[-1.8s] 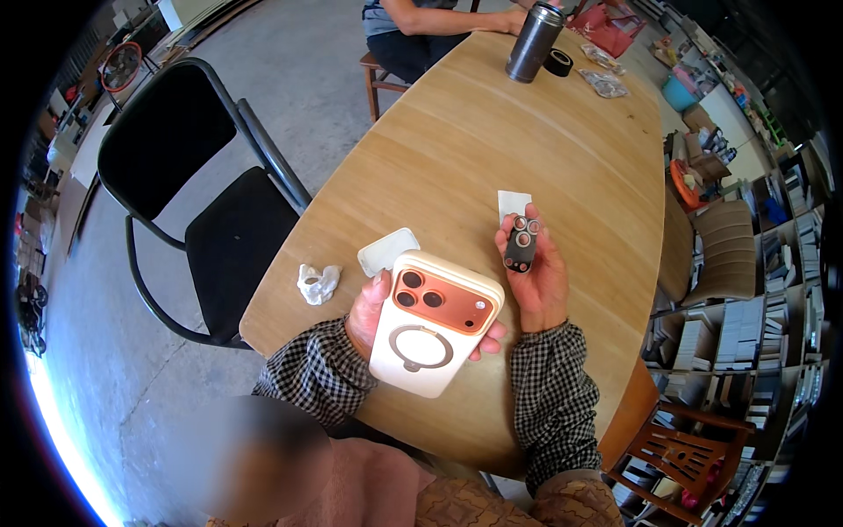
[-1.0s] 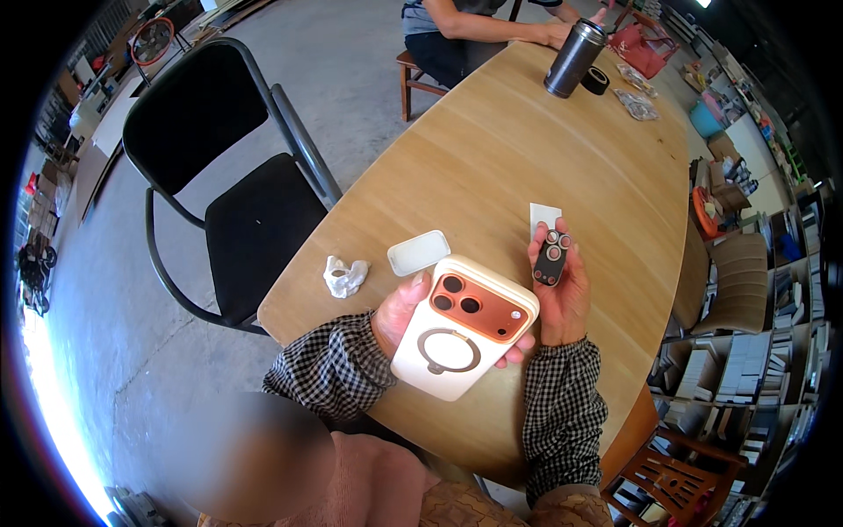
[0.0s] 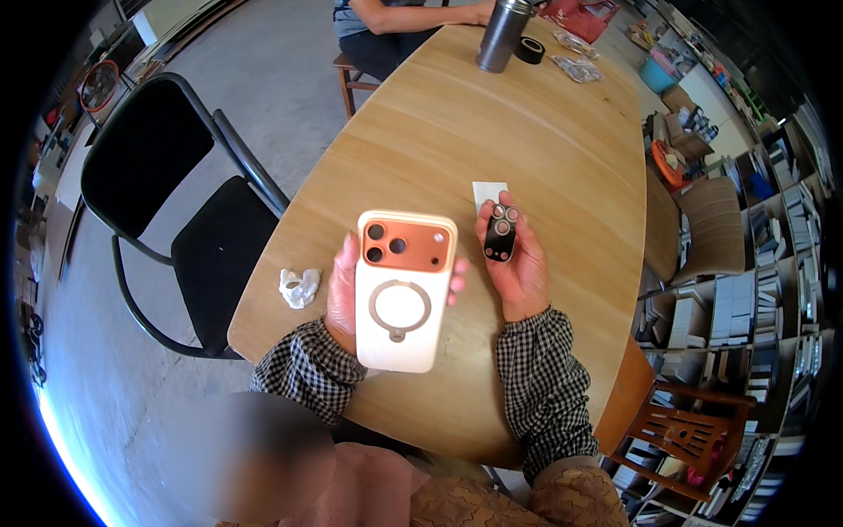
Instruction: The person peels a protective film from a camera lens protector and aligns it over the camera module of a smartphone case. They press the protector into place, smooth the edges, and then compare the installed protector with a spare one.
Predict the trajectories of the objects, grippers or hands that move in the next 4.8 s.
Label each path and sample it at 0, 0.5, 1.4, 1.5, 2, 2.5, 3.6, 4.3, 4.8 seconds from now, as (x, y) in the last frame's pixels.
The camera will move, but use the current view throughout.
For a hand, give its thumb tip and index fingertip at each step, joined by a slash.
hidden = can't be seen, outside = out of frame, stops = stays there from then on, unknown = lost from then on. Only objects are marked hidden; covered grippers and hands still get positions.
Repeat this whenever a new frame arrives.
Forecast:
orange smartphone in cream case with ring stand: (403, 290) (422, 288) (441, 312) (436, 305) (416, 283) (403, 272) (435, 298) stops
orange and black camera lens protector: (501, 233) (510, 230) (545, 220) (544, 220) (531, 219) (531, 220) (476, 255) (469, 251) (470, 251)
left hand: (336, 225)/(440, 229) (382, 219)/(461, 231) (426, 244)/(480, 261) (416, 237)/(474, 254) (373, 224)/(441, 224) (361, 220)/(427, 215) (410, 235)/(462, 245) stops
right hand: (523, 216)/(504, 196) (534, 214)/(510, 193) (571, 213)/(551, 189) (570, 212)/(550, 189) (554, 208)/(539, 189) (553, 208)/(541, 193) (450, 266)/(483, 215) (446, 261)/(474, 213) (447, 261)/(475, 211)

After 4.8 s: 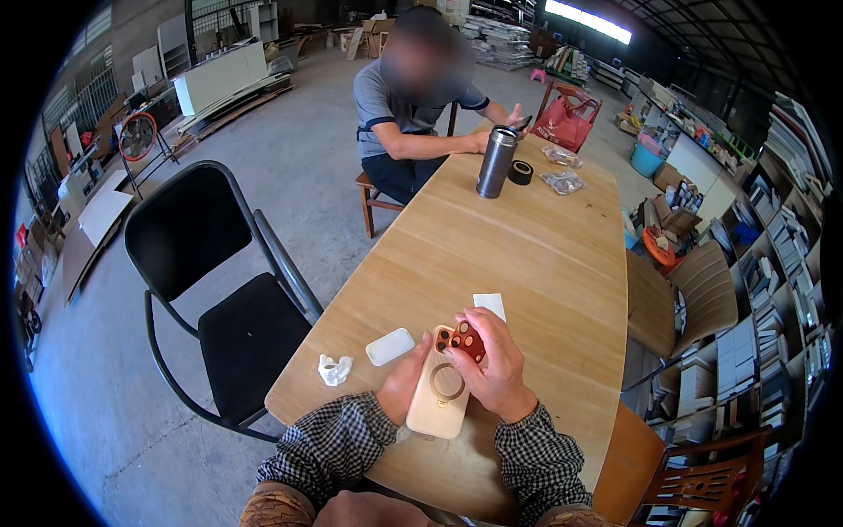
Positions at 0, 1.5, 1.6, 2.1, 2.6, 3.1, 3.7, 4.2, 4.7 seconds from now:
orange smartphone in cream case with ring stand: (443, 383) (438, 376) (433, 377) (417, 389) (414, 397) (414, 395) (417, 399) (415, 397) (422, 368)
orange and black camera lens protector: (468, 343) (512, 320) (519, 319) (486, 339) (485, 340) (486, 339) (486, 340) (481, 340) (487, 333)
left hand: (426, 334)/(462, 343) (403, 324)/(466, 330) (392, 324)/(464, 331) (364, 339)/(450, 347) (350, 349)/(443, 360) (354, 347)/(445, 358) (354, 351)/(445, 362) (354, 348)/(444, 356) (374, 321)/(445, 317)
right hand: (452, 351)/(469, 314) (499, 330)/(528, 288) (521, 318)/(538, 282) (500, 328)/(484, 306) (500, 329)/(485, 306) (501, 328)/(485, 306) (501, 329)/(483, 306) (492, 324)/(480, 306) (498, 318)/(490, 301)

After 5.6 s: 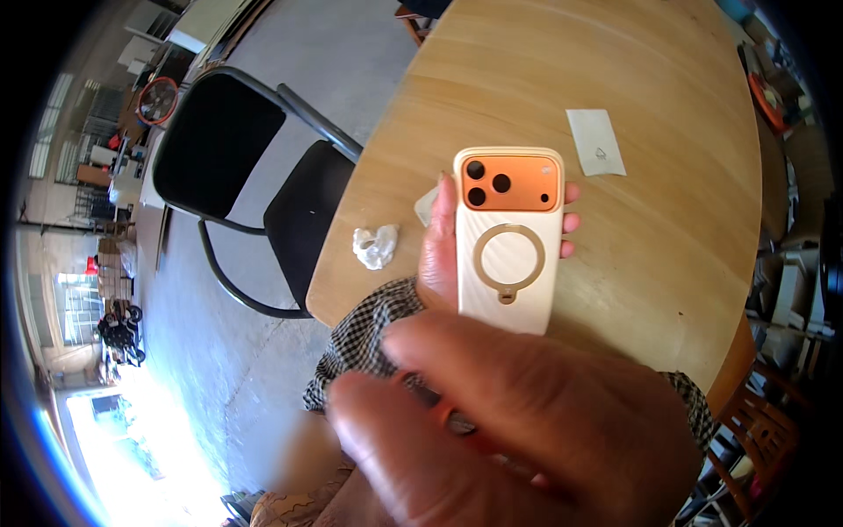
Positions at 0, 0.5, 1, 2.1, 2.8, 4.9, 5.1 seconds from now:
orange smartphone in cream case with ring stand: (507, 242) (503, 243) (505, 248) (491, 238) (495, 236) (467, 234) (474, 236)
orange and black camera lens protector: (461, 424) (526, 419) (584, 410) (519, 475) outside hidden hidden
left hand: (438, 167)/(544, 160) (426, 170)/(538, 162) (432, 173)/(542, 169) (428, 162)/(527, 153) (436, 161)/(528, 152) (408, 163)/(499, 155) (409, 161)/(504, 153)
right hand: (397, 393)/(355, 354) (386, 459)/(358, 417) outside/(415, 503) outside outside (367, 422)/(358, 399) (383, 419)/(382, 398)

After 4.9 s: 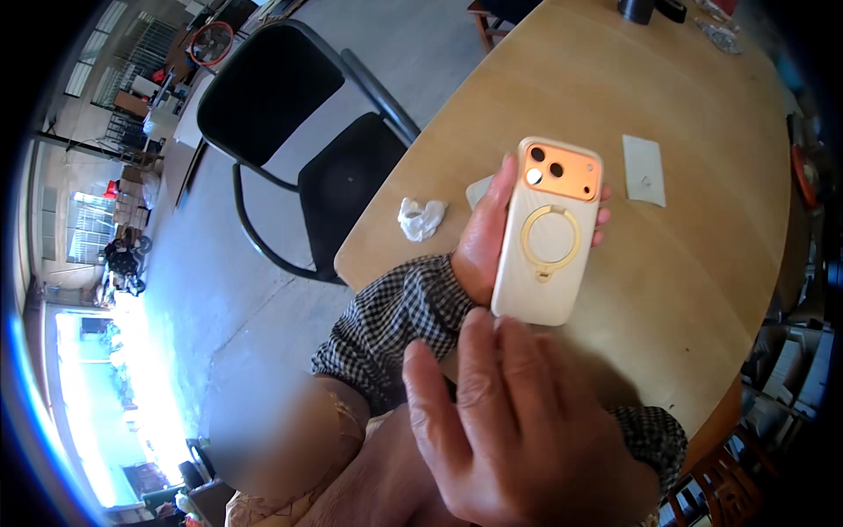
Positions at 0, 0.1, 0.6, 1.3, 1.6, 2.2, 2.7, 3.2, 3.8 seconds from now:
orange smartphone in cream case with ring stand: (549, 231) (556, 234) (553, 240) (554, 243) (563, 249) (547, 246) (554, 243) (548, 251) (553, 211)
orange and black camera lens protector: hidden hidden (546, 376) (462, 416) (413, 434) (403, 413) (395, 396) (578, 248) (673, 138)
left hand: (515, 149)/(595, 169) (518, 147)/(600, 169) (510, 153)/(599, 173) (515, 155)/(600, 177) (523, 162)/(612, 182) (478, 156)/(601, 170) (502, 156)/(602, 165) (495, 161)/(590, 176) (483, 121)/(580, 122)
right hand: (439, 381)/(445, 354) (458, 380)/(472, 357) (446, 374)/(457, 335) (396, 486)/(379, 424) (433, 473)/(387, 440) (408, 474)/(397, 441) (424, 390)/(428, 324) (508, 343)/(516, 251) (696, 120)/(683, 88)

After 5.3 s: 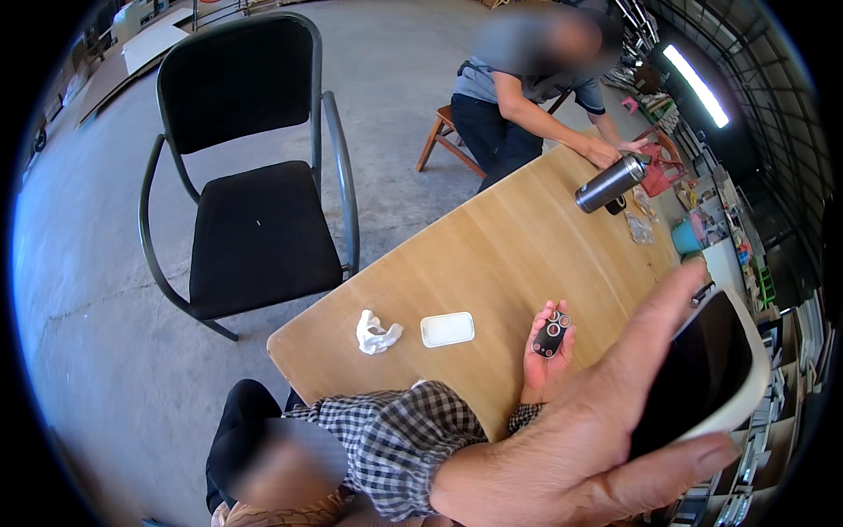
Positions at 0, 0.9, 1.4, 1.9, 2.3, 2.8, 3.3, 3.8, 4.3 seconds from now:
orange smartphone in cream case with ring stand: (698, 375) (630, 447) (625, 455) (672, 474) (551, 403) (495, 389) (496, 386) (496, 385) (491, 392)
orange and black camera lens protector: (551, 335) (543, 330) (540, 326) (540, 323) (539, 321) (539, 319) (542, 323) (532, 314) (531, 312)
left hand: (712, 475)/(717, 260) (690, 482)/(753, 476) (680, 500)/(739, 489) (615, 516)/(726, 417) (569, 328)/(604, 352) (500, 324)/(548, 348) (496, 322)/(547, 349) (502, 319)/(547, 350) (495, 329)/(539, 356)
right hand: (576, 335)/(564, 307) (568, 326)/(557, 300) (563, 323)/(552, 299) (559, 319)/(549, 305) (559, 314)/(546, 300) (557, 315)/(547, 298) (562, 314)/(552, 298) (552, 311)/(544, 293) (554, 307)/(546, 296)

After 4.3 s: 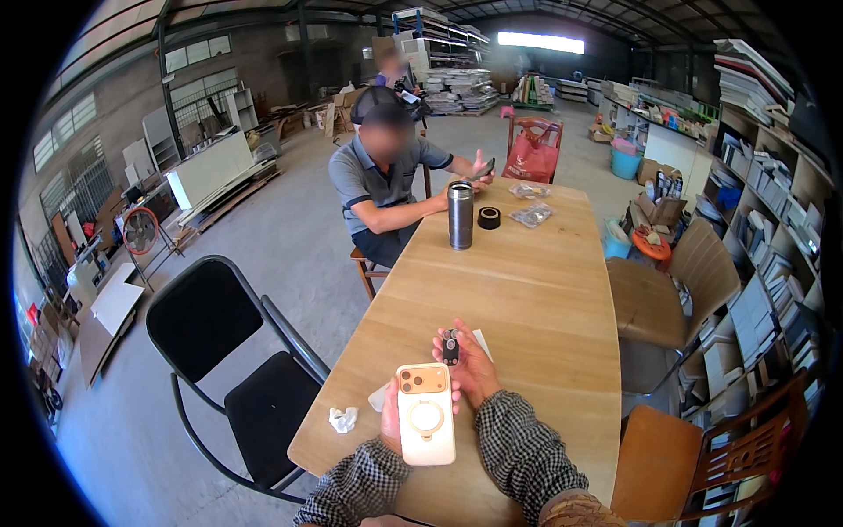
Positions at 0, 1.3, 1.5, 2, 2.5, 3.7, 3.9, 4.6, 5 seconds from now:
orange smartphone in cream case with ring stand: (425, 414) (319, 346) (322, 343) (357, 348) (367, 343) (386, 343) (381, 342) (383, 336) (383, 335)
left hand: (394, 373)/(447, 372) (272, 311)/(309, 276) (279, 317)/(313, 281) (309, 308)/(356, 278) (321, 311)/(363, 278) (348, 312)/(391, 281) (342, 311)/(386, 281) (339, 308)/(383, 277) (325, 311)/(382, 277)

